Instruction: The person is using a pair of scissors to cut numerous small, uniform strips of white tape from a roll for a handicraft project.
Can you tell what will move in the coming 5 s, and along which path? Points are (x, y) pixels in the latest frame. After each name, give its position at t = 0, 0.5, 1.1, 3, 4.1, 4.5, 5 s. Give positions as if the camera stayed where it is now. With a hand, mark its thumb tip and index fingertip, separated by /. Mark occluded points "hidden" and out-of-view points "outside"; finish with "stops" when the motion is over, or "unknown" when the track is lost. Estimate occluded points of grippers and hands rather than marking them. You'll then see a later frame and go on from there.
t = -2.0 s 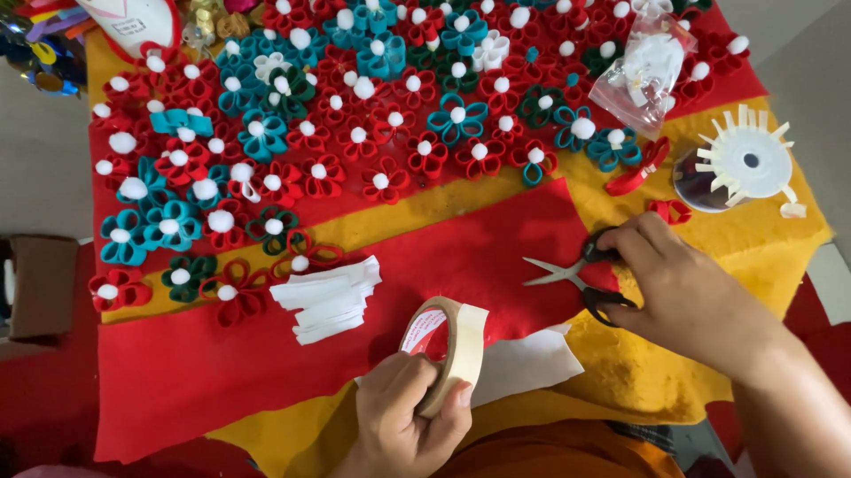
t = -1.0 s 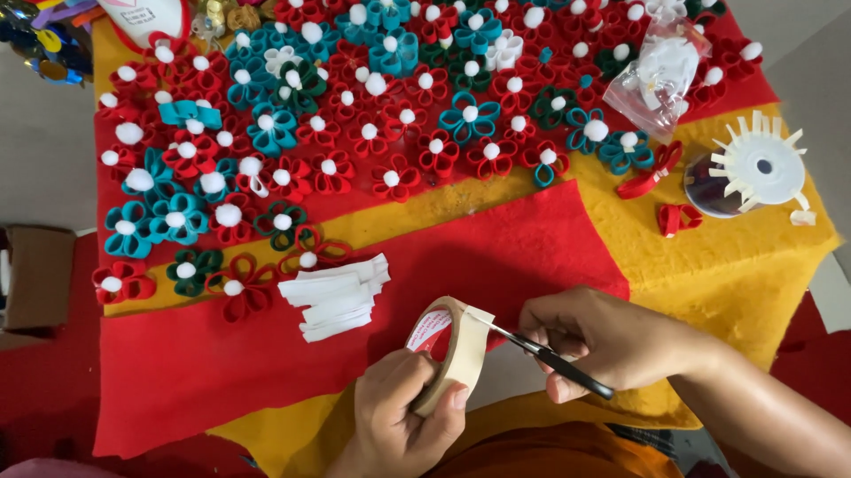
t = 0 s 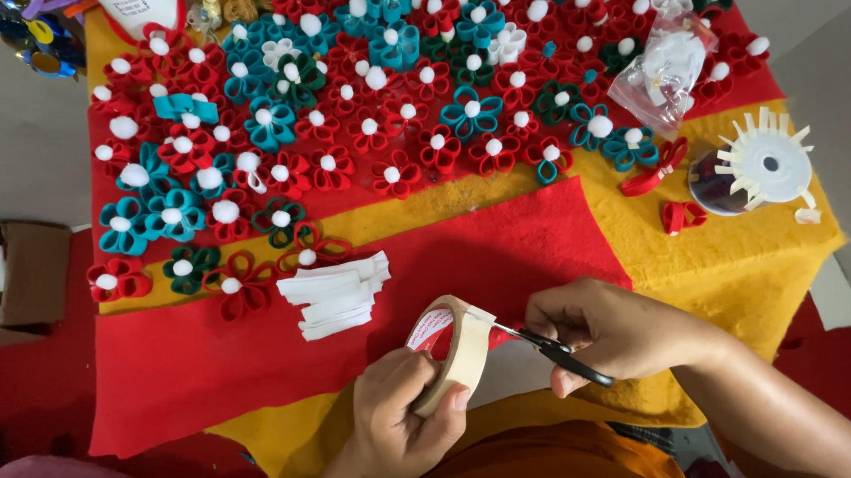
roll of cream tape: (448, 356) (449, 356) (451, 357) (466, 360) (460, 354) stops
black-handled scissors: (544, 345) (546, 344) (548, 328) (581, 255) stops
small cut strip of tape: hidden hidden (489, 306) (847, 181) (830, 178) stops
left hand: (460, 388)/(437, 400) (463, 388)/(440, 399) (464, 390)/(440, 401) (481, 396)/(460, 405) (472, 391)/(456, 397) (474, 390)/(450, 401) (484, 389)/(458, 404)
right hand: (549, 402)/(561, 357) (549, 400)/(561, 361) (556, 366)/(558, 323) (814, 150)/(797, 187) unknown

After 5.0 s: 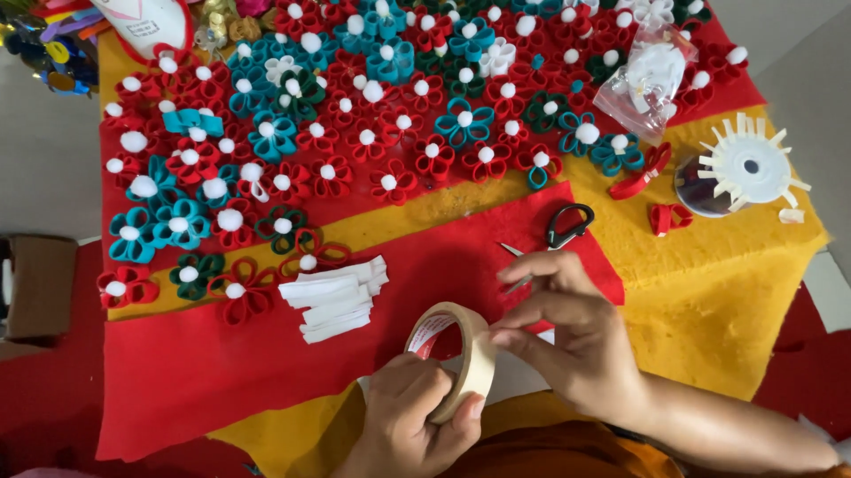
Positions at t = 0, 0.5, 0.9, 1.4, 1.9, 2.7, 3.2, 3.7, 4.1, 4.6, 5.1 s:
black-handled scissors: (553, 250) (553, 250) (568, 293) (568, 359) (542, 358) (542, 356) (542, 351) (542, 350) (584, 265) stops
right hand: (496, 340)/(495, 340) (593, 303)/(592, 227) (595, 307)/(580, 270) (573, 413)/(566, 375) (547, 403)/(543, 371) (544, 407)/(552, 373) (543, 406)/(560, 370) (550, 412)/(554, 364) (606, 302)/(598, 228) (572, 284)/(577, 245) (579, 260)/(575, 250)

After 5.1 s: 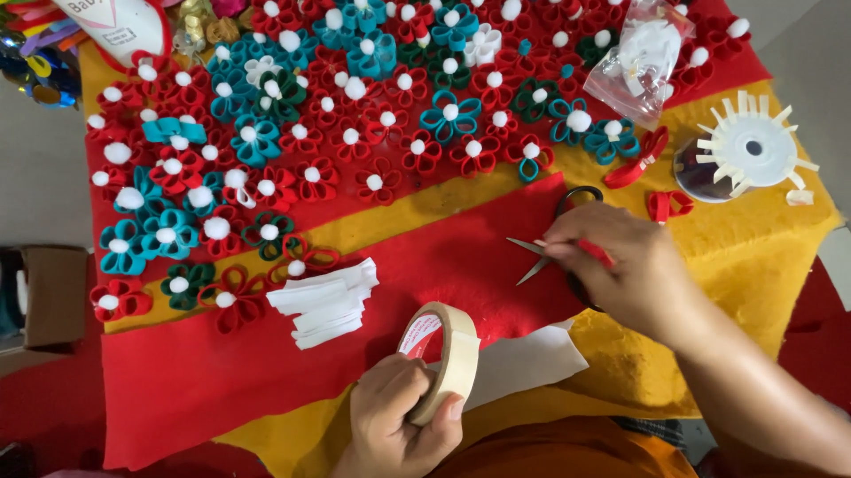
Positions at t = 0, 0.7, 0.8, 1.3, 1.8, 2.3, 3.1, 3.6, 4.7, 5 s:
roll of cream tape: (440, 361) (444, 368) (444, 367) (441, 366) (438, 360) (436, 357) (435, 367) (424, 354) stops
black-handled scissors: (556, 254) (556, 254) (556, 254) (556, 254) (556, 254) (556, 254) (556, 254) (555, 267) (516, 337) (509, 334)
small cut strip of tape: (541, 244) (815, 156) (811, 155) (797, 154) stops
left hand: (455, 396)/(435, 408) (461, 402)/(441, 413) (461, 401)/(441, 414) (459, 402)/(437, 417) (457, 394)/(439, 403) (462, 385)/(440, 403) (473, 403)/(458, 397) (452, 381)/(441, 398) (425, 380)/(406, 405) (432, 383)/(408, 406)
right hand: (568, 248)/(563, 239) (811, 144)/(798, 165) (805, 142)/(794, 161) (789, 149)/(789, 161) (718, 244)/(738, 217) (463, 346)/(458, 319) (490, 312)/(496, 313) (606, 297)/(592, 225) (542, 405)/(535, 357) (527, 392)/(531, 351)

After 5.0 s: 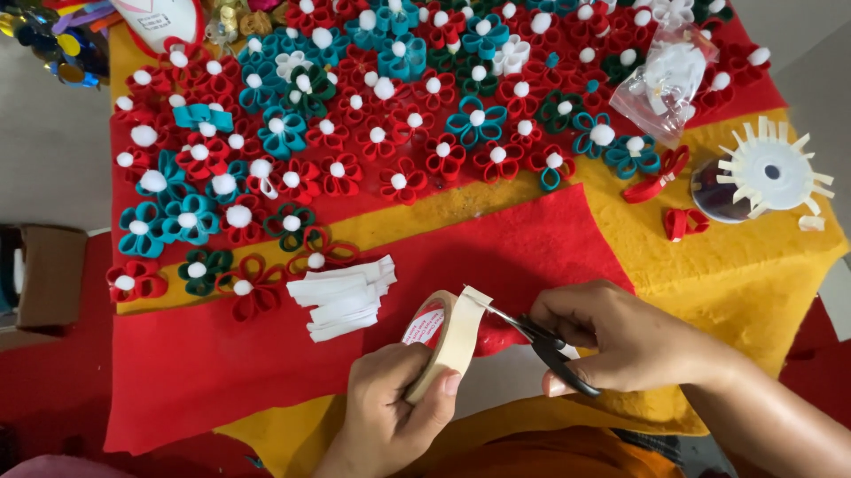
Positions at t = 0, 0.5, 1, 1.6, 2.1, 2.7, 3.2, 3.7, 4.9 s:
black-handled scissors: (532, 333) (533, 333) (532, 333) (535, 331) (536, 331) (565, 265) stops
small cut strip of tape: hidden hidden hidden hidden hidden hidden (527, 252) (825, 171) hidden
right hand: (543, 393)/(546, 354) (545, 388)/(552, 357) (546, 387)/(555, 359) (549, 380)/(560, 359) (553, 384)/(551, 343) (601, 299)/(586, 213) (546, 257)/(544, 254) (839, 186)/(819, 193) (790, 199)/(815, 245)

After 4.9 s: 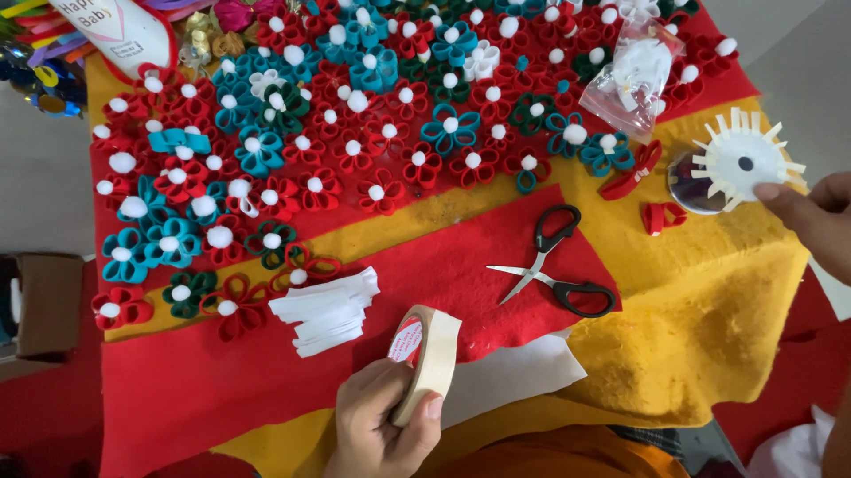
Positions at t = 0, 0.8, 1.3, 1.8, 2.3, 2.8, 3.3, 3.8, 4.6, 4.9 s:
roll of cream tape: (424, 362) (421, 362) (421, 369) (422, 373) (434, 380) (437, 384) (438, 383) (428, 370) (424, 373) (422, 375)
black-handled scissors: (541, 272) (556, 280) (510, 366) (512, 376) (505, 296) (490, 300) (490, 316) (566, 294) (497, 378) (497, 380)
left hand: (435, 396)/(416, 414) (437, 397)/(414, 414) (432, 409)/(405, 424) (431, 418)/(401, 430) (461, 424)/(434, 432) (470, 427)/(442, 433) (471, 424)/(440, 432) (436, 412)/(413, 431) (432, 418)/(396, 435) (433, 422)/(395, 440)
right hand: (768, 186)/(796, 230) (592, 303)/(594, 266) (550, 420)/(525, 385) (536, 441)/(524, 392) (492, 346)/(499, 300) (488, 360)/(480, 318) (489, 360)/(485, 315) (575, 360)/(563, 323) (520, 428)/(507, 397) (525, 407)/(511, 401)

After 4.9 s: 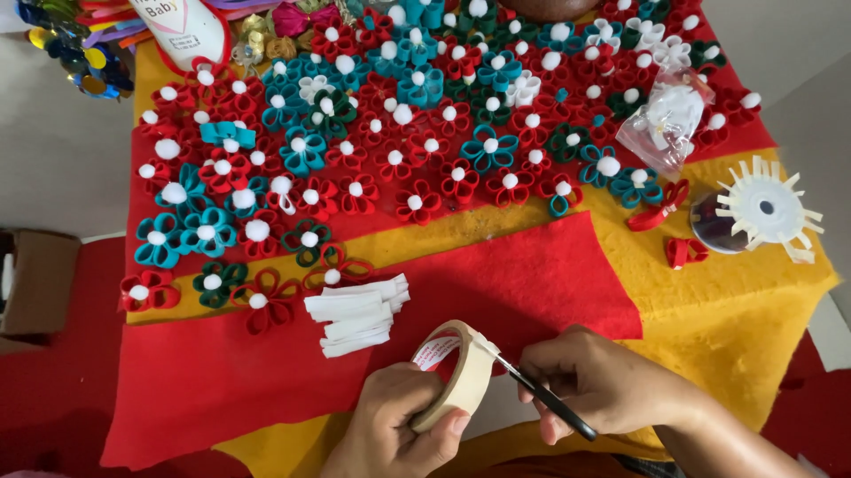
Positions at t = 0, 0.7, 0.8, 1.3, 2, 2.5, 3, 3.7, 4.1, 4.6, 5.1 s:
black-handled scissors: (529, 384) (599, 297) (613, 285) (591, 276) (591, 276) (591, 276) (587, 284) (617, 257) (549, 256) (559, 288) (577, 274)
small cut strip of tape: (488, 345) (569, 273) (573, 276) (556, 288) stops
left hand: (462, 420)/(423, 435) (456, 419)/(420, 433) (454, 419)/(419, 433) (458, 415)/(430, 428) (461, 414)/(433, 427) (466, 416)/(434, 429) (462, 414)/(434, 428) (462, 413)/(428, 428) (470, 411)/(449, 423) (474, 410)/(454, 426) (488, 412)/(466, 423)
right hand: (546, 416)/(531, 409) (606, 332)/(613, 303) (631, 325)/(640, 267) (612, 289)/(616, 268) (563, 307)/(538, 297) (551, 298)/(552, 302) (590, 317)/(574, 275) (683, 292)/(662, 277) (550, 300)/(564, 270) (582, 333)/(588, 295) (491, 357)/(479, 334)

